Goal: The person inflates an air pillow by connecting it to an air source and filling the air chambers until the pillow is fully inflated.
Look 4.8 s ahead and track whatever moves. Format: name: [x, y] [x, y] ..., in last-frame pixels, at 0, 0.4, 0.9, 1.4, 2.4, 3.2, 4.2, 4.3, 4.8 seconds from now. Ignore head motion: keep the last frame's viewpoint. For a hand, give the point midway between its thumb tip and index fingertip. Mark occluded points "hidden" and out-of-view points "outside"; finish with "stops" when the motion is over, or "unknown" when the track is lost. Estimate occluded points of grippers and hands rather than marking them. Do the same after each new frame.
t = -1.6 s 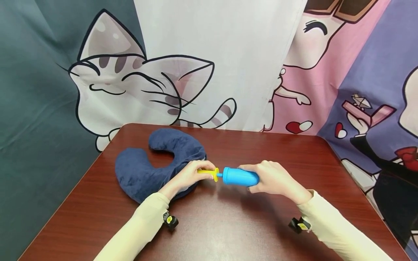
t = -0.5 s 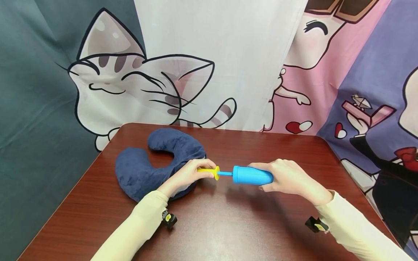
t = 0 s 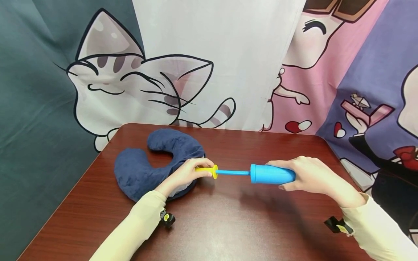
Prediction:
blue hand air pump with yellow nozzle: [257, 174] [265, 174] [255, 174] [242, 173] [223, 172] [235, 172] [260, 172] [257, 173] [244, 173]
right hand: [273, 179] [282, 179] [270, 179] [254, 176] [229, 176] [246, 176] [275, 177] [272, 177] [255, 177]

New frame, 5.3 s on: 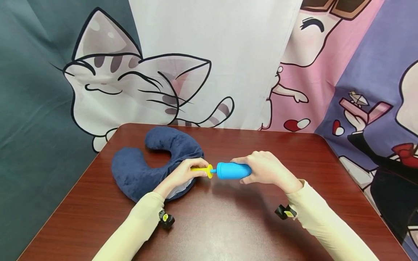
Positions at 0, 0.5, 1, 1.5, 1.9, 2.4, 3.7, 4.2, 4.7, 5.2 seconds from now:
blue hand air pump with yellow nozzle: [229, 171] [223, 171] [233, 171] [248, 171] [259, 169] [249, 170] [223, 170] [238, 170] [253, 170] [260, 169]
right hand: [236, 174] [228, 175] [241, 174] [261, 174] [275, 173] [261, 173] [229, 174] [248, 173] [268, 174] [275, 174]

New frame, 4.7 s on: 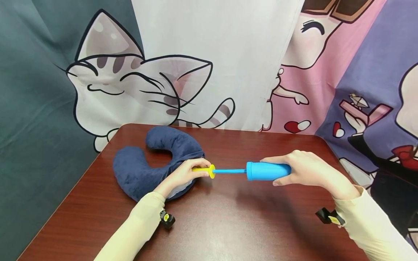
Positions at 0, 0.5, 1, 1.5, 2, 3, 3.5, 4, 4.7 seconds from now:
blue hand air pump with yellow nozzle: [253, 171] [261, 170] [246, 169] [231, 169] [223, 169] [244, 169] [258, 169] [255, 169] [232, 168]
right hand: [268, 175] [275, 174] [257, 173] [237, 172] [225, 173] [255, 173] [273, 173] [266, 172] [236, 171]

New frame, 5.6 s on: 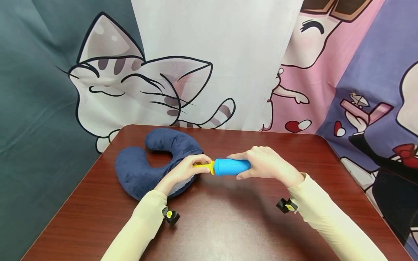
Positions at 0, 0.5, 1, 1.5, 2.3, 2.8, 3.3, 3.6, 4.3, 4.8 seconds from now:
blue hand air pump with yellow nozzle: [227, 167] [242, 167] [256, 167] [262, 167] [236, 166] [223, 166] [231, 166] [241, 167] [262, 166] [260, 168]
right hand: [232, 170] [251, 170] [270, 170] [278, 170] [245, 168] [229, 168] [239, 169] [251, 169] [277, 169] [273, 171]

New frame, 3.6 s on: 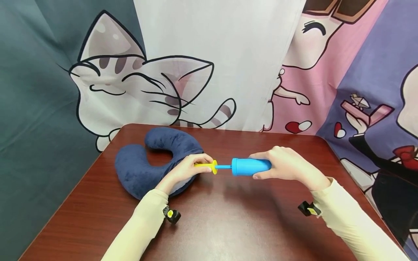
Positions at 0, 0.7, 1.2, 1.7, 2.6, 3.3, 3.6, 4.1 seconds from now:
blue hand air pump with yellow nozzle: [242, 167] [262, 167] [261, 169] [242, 166] [225, 164] [244, 165] [252, 165] [266, 165]
right hand: [252, 170] [278, 170] [274, 171] [250, 168] [231, 166] [254, 167] [264, 169] [280, 169]

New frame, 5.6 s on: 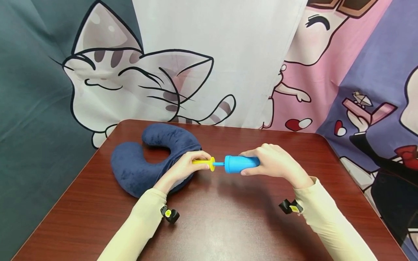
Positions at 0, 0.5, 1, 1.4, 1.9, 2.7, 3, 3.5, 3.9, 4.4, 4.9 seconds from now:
blue hand air pump with yellow nozzle: [235, 165] [224, 164] [226, 163] [225, 163] [225, 163] [225, 166] [225, 167] [227, 167] [227, 167] [226, 170] [225, 172]
left hand: [210, 163] [211, 163] [212, 162] [212, 163] [211, 163] [199, 158] [190, 158] [186, 160] [182, 161] [182, 163] [182, 165]
right hand: [241, 167] [227, 166] [227, 165] [222, 164] [218, 164] [217, 168] [218, 168] [221, 169] [221, 170] [217, 171] [218, 175]

